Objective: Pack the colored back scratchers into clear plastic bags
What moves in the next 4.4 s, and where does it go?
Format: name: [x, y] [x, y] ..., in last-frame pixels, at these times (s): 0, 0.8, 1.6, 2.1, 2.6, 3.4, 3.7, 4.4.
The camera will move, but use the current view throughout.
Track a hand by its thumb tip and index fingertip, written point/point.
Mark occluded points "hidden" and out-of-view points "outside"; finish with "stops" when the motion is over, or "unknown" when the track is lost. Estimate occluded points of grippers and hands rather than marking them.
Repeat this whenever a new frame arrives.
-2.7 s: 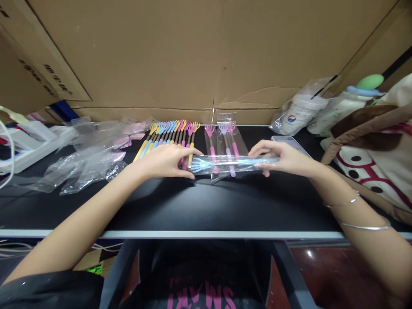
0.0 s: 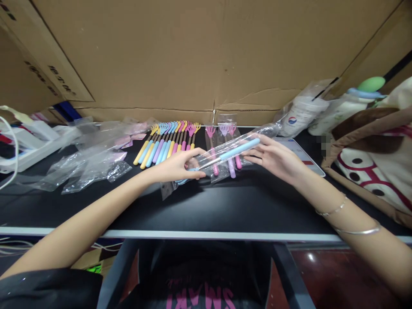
blue back scratcher: [219, 159] [220, 164] [243, 138] [211, 165] [205, 162] [205, 166] [204, 165] [203, 163]
clear plastic bag: [222, 158] [222, 162] [249, 140] [212, 169] [206, 167] [205, 167] [204, 165] [203, 162]
left hand: [207, 175]/[209, 160] [209, 171]/[212, 160] [208, 134]/[212, 132] [205, 145]/[204, 143] [203, 182]/[205, 177] [206, 203]/[202, 206] [198, 191]/[198, 194] [195, 186]/[198, 188]
right hand: [257, 146]/[249, 135] [257, 143]/[254, 140] [272, 141]/[281, 137] [225, 184]/[218, 188] [219, 188]/[213, 191] [219, 195]/[218, 196] [220, 194]/[220, 197] [216, 191]/[214, 191]

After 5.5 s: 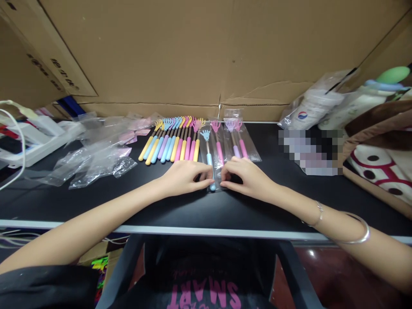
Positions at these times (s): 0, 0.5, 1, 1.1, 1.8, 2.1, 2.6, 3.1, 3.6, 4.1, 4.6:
left hand: [212, 181]/[205, 183] [210, 180]/[211, 176] [209, 176]/[211, 176] [208, 176]/[211, 176] [209, 179]/[207, 176] [207, 180]/[204, 179] [207, 184]/[205, 183] [206, 180]/[207, 176] [205, 188]/[209, 180] [206, 206]/[210, 183] [208, 198]/[210, 182]
right hand: [221, 184]/[226, 182] [223, 181]/[222, 180] [226, 180]/[219, 181] [226, 180]/[218, 181] [227, 181]/[220, 182] [227, 181]/[220, 182] [228, 183]/[219, 183] [229, 183]/[219, 184] [231, 185]/[217, 183] [236, 203]/[216, 181] [236, 200]/[217, 178]

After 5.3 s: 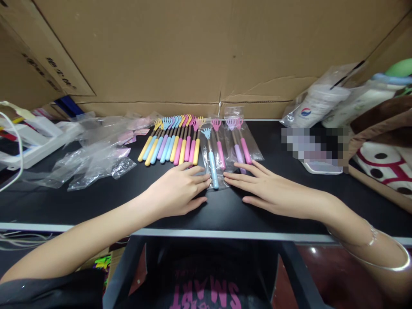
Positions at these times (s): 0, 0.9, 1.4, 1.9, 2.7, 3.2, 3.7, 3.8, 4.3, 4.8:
blue back scratcher: [211, 156] [211, 155] [212, 154] [208, 157] [207, 158] [208, 158] [210, 158] [211, 158] [217, 149] [228, 140]
clear plastic bag: [211, 156] [211, 155] [212, 153] [208, 157] [207, 157] [208, 157] [210, 156] [211, 156] [217, 147] [228, 138]
left hand: [207, 197]/[209, 184] [214, 182]/[203, 181] [220, 180]/[220, 179] [220, 190]/[224, 181] [214, 189]/[206, 184] [214, 191]/[208, 184] [210, 186]/[210, 183] [213, 186]/[211, 184] [217, 175]/[213, 180] [226, 160]/[228, 163]
right hand: [244, 198]/[222, 179] [231, 194]/[221, 182] [221, 203]/[210, 190] [234, 187]/[229, 191] [219, 191]/[218, 187] [221, 182]/[225, 188] [224, 180]/[226, 184] [225, 179]/[225, 184] [233, 173]/[229, 180] [243, 161]/[242, 167]

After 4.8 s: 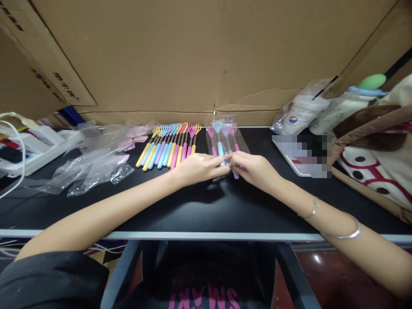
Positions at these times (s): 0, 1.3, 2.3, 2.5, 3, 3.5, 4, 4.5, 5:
clear plastic bag: hidden hidden [127, 121] [145, 126] [202, 161] [214, 157] [220, 162] [217, 162] [217, 155]
left hand: [219, 165]/[221, 167] [180, 139]/[182, 137] [115, 122]/[120, 120] [141, 117]/[146, 117] [212, 161]/[219, 161] [197, 153]/[197, 151] [194, 158]/[189, 156] [191, 162]/[186, 164] [191, 156]/[188, 163]
right hand: [235, 166]/[234, 171] [232, 170]/[232, 172] [236, 166]/[234, 169] [237, 164]/[234, 167] [231, 169]/[230, 162] [248, 152]/[244, 153] [248, 157]/[250, 157] [244, 164]/[244, 161] [261, 137]/[258, 135]

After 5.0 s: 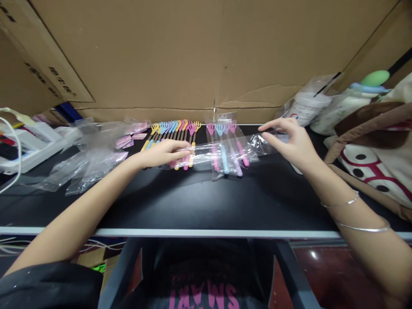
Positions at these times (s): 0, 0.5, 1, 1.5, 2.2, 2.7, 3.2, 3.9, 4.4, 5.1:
clear plastic bag: [218, 152] [224, 133] [227, 144] [232, 146] [231, 166] [231, 166] [228, 163] [230, 162] [230, 150] [229, 160]
left hand: [191, 154]/[188, 160] [194, 162]/[208, 149] [204, 163]/[211, 152] [204, 161]/[215, 155] [218, 182]/[222, 182] [219, 185]/[222, 186] [216, 181]/[221, 183] [215, 182]/[219, 184] [212, 173]/[218, 172] [210, 176]/[221, 173]
right hand: [262, 134]/[260, 132] [263, 135]/[263, 122] [239, 159]/[234, 145] [241, 157]/[234, 147] [239, 154]/[231, 152] [242, 141]/[237, 133] [235, 143]/[229, 136] [238, 145]/[233, 137] [244, 134]/[240, 120] [232, 150]/[225, 148]

